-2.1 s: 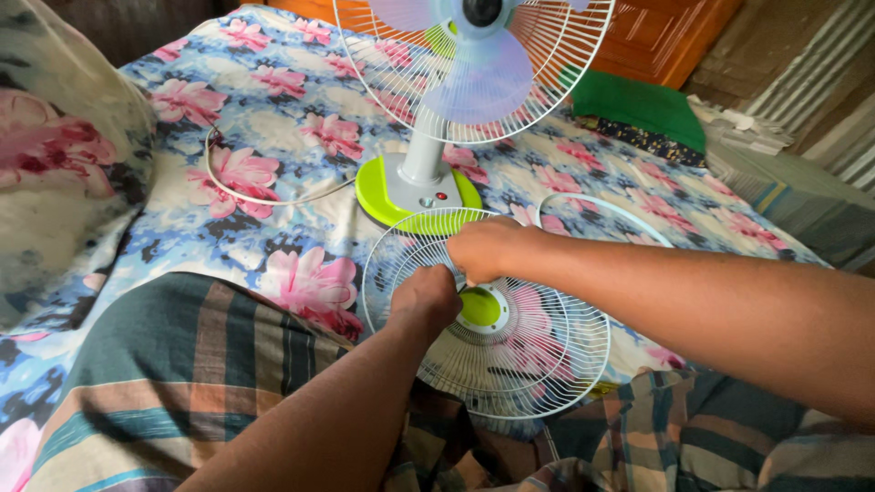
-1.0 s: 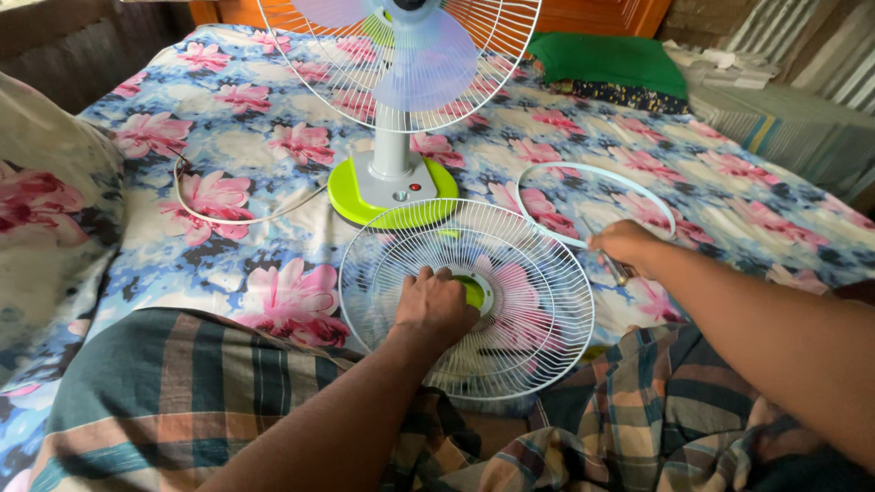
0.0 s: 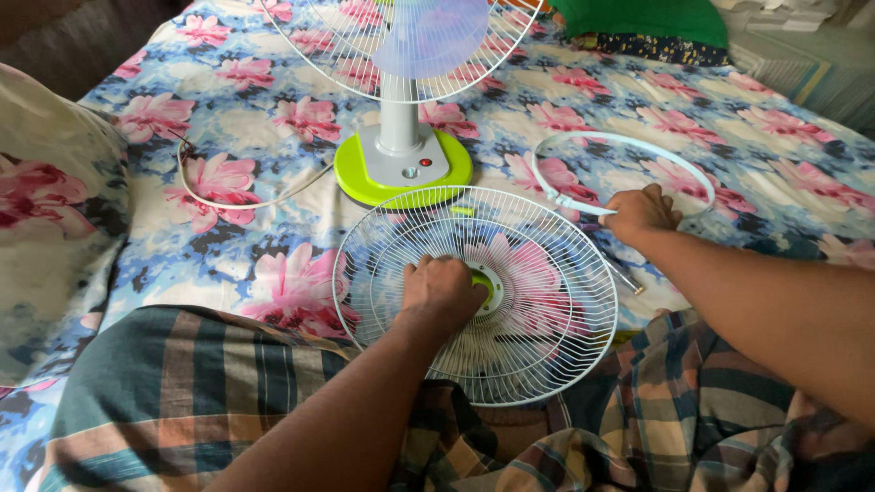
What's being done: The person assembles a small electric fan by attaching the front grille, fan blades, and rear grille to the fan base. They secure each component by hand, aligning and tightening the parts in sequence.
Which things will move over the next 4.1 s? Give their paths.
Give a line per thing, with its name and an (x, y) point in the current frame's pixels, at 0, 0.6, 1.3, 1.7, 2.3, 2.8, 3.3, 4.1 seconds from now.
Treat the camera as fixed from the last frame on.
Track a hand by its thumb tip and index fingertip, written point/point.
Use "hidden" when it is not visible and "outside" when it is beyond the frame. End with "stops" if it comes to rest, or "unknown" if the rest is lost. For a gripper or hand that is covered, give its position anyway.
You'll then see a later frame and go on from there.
pale blue plastic grille ring: (622, 175) (635, 104) outside outside outside outside outside outside
left hand: (486, 293)/(464, 289) (477, 224)/(453, 184) outside outside outside outside outside outside/(272, 1)
right hand: (604, 223)/(610, 210) (702, 98)/(712, 72) outside outside outside outside outside outside

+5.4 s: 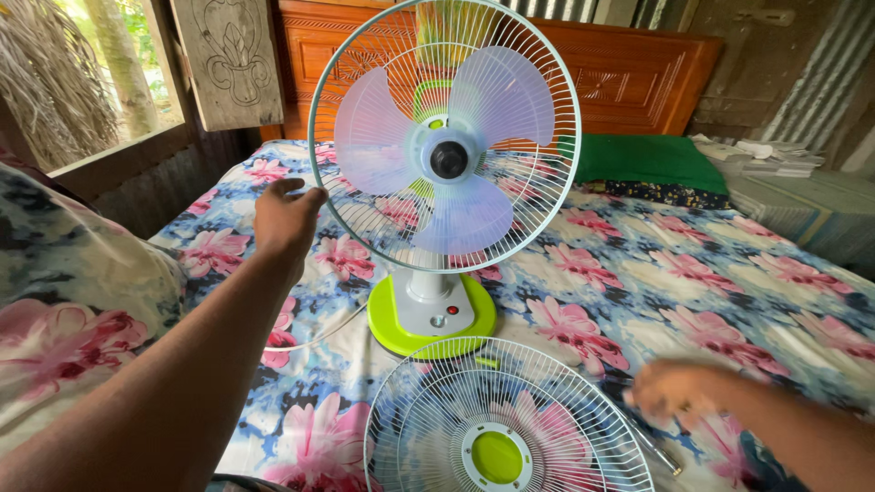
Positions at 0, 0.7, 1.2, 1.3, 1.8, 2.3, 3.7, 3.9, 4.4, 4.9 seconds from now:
metal screwdriver: (654, 447) outside outside outside outside outside (549, 21) (550, 22) (598, 138) (588, 174)
left hand: (321, 191)/(299, 181) outside outside outside outside outside (350, 65)/(345, 65) (334, 82)/(327, 76) (328, 182)/(318, 167) (340, 210)/(325, 198)
right hand: (639, 400)/(637, 397) (578, 22)/(577, 5) (548, 4)/outside outside outside outside (543, 66)/(550, 47) (546, 69)/(557, 50) (570, 163)/(582, 157) (559, 192)/(570, 187)

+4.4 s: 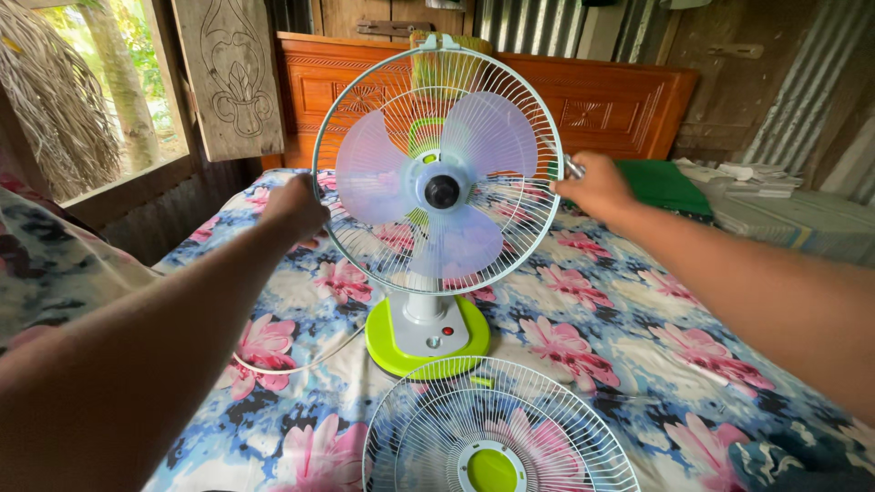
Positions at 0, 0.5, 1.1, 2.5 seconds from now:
metal screwdriver: (570, 167) (565, 197) (563, 206) (572, 167)
left hand: (325, 209)/(316, 195) (337, 236)/(323, 224) (341, 233)/(329, 228) (323, 185)/(308, 182)
right hand: (553, 186)/(564, 181) (544, 214)/(554, 209) (542, 219)/(552, 219) (554, 190)/(562, 178)

